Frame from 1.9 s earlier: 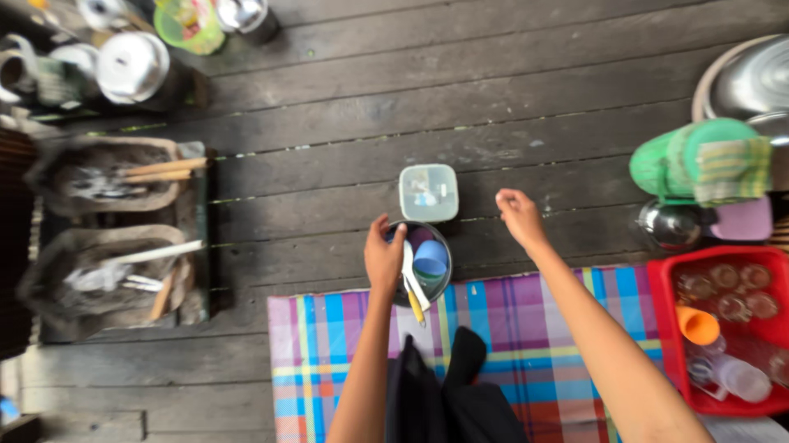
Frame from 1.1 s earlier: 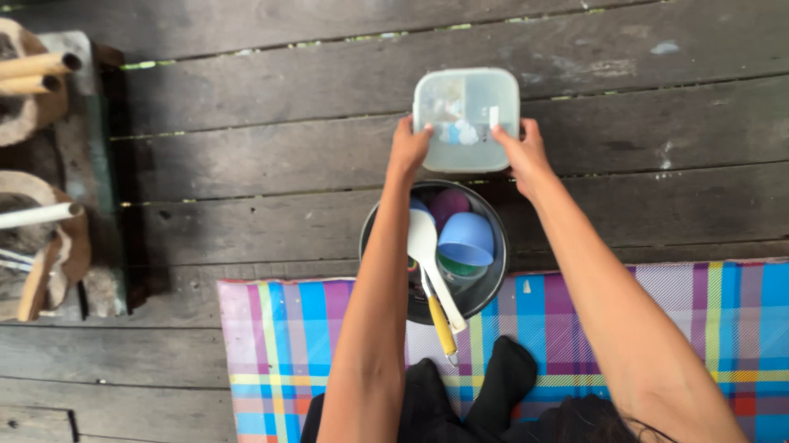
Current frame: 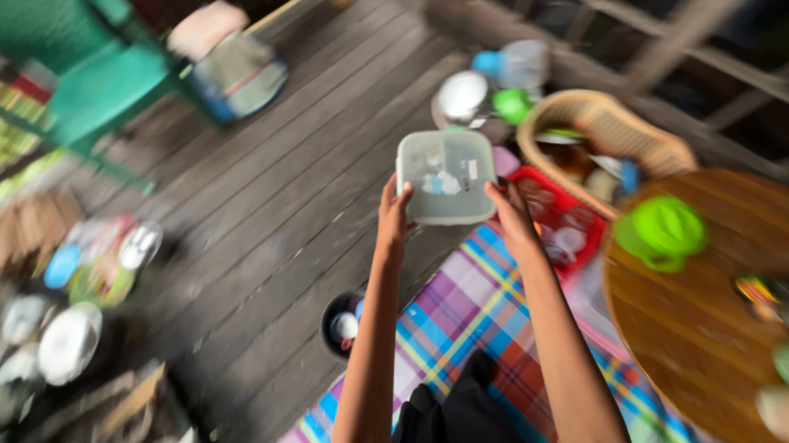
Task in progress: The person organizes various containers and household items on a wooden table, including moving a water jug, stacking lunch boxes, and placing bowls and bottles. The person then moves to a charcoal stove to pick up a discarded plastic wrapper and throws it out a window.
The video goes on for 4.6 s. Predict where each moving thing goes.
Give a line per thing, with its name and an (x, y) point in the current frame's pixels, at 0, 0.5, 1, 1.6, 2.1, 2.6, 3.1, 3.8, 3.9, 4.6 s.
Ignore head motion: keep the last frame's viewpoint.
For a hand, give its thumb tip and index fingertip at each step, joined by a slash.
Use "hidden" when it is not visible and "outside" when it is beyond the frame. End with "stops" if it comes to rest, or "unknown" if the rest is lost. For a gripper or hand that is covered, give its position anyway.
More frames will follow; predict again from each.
translucent square lunch box: (446, 177) (730, 257) outside outside outside outside stops
black pot holding cups and utensils: (346, 325) (346, 325) (346, 325) (346, 325) (346, 325) (346, 325) (346, 325) (346, 325) (346, 325) (374, 339)
left hand: (409, 185)/(396, 176) (682, 249)/(652, 228) outside (766, 300)/(762, 275) (776, 298)/(767, 277) (715, 274)/(692, 257) (493, 314)/(471, 305) (351, 404)/(338, 400) (352, 398)/(338, 395) (359, 382)/(357, 379)
right hand: (489, 183)/(489, 178) outside/(784, 279) outside outside outside outside (576, 281)/(575, 277) (412, 329)/(414, 323) (407, 331)/(410, 322) (402, 349)/(402, 349)

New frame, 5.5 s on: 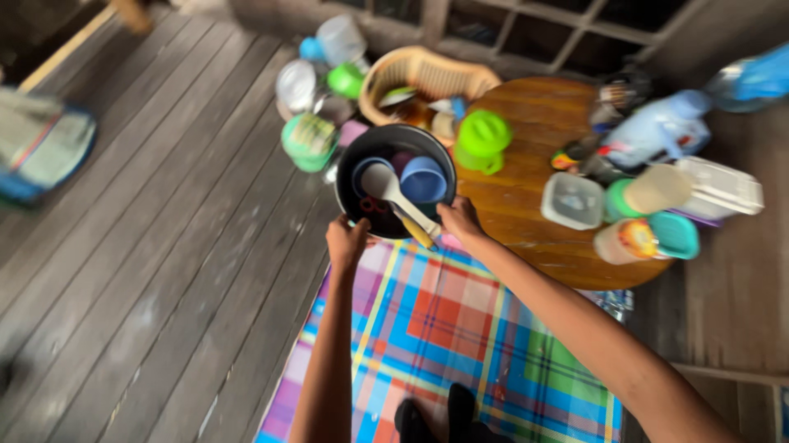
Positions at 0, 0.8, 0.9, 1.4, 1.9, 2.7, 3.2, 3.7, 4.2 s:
black pot holding cups and utensils: (396, 181) (546, 36) (545, 29) (541, 32) (549, 21) outside stops
green lidded water jug: (482, 140) (482, 140) (482, 140) (482, 140) (482, 140) (470, 120) (508, 138) (493, 130) (493, 130)
left hand: (364, 221)/(363, 217) (502, 69)/(502, 73) (503, 64)/(503, 67) (501, 73)/(500, 75) (506, 83)/(504, 86) (467, 95)/(461, 95) (497, 123)/(489, 109) (460, 114)/(447, 104) (363, 145)/(349, 135)
right hand: (440, 207)/(442, 213) (563, 91)/(561, 98) (562, 86)/(559, 93) (547, 101)/(549, 100) (544, 96)/(565, 107) (477, 135)/(481, 137) (511, 138)/(517, 142) (512, 142)/(514, 144) (452, 134)/(452, 134)

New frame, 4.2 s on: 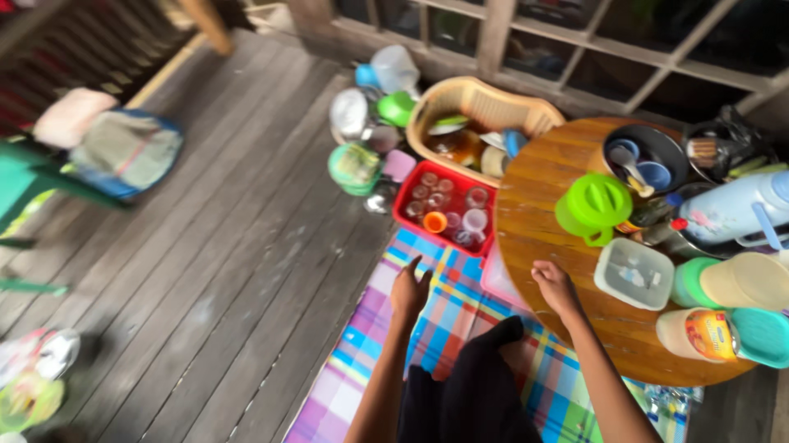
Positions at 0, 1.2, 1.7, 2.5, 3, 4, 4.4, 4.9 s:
left hand: (431, 275)/(419, 259) outside outside outside outside outside outside outside
right hand: (530, 267)/(530, 262) (311, 372)/(305, 358) outside outside outside outside outside outside

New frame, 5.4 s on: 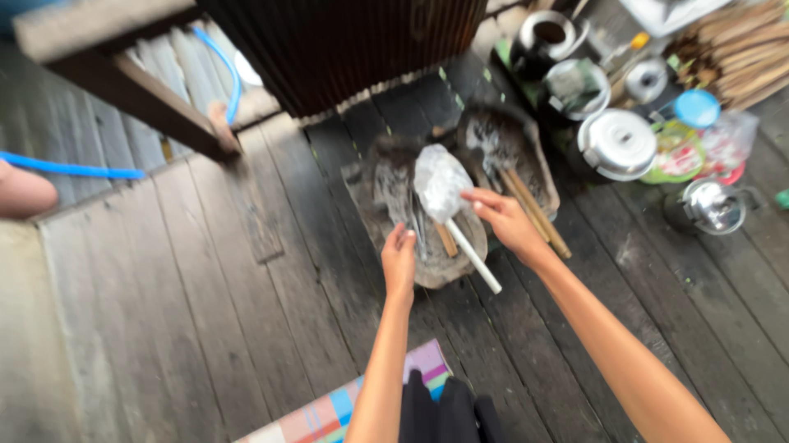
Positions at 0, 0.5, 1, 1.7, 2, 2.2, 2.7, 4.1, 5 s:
crumpled clear plastic wrapper: (441, 182) (528, 189) outside outside outside hidden hidden hidden hidden
left hand: (411, 235)/(402, 225) (414, 233)/(429, 215) (641, 227)/(708, 222) outside outside outside unknown
right hand: (475, 207)/(463, 196) (635, 279)/(607, 253) outside unknown

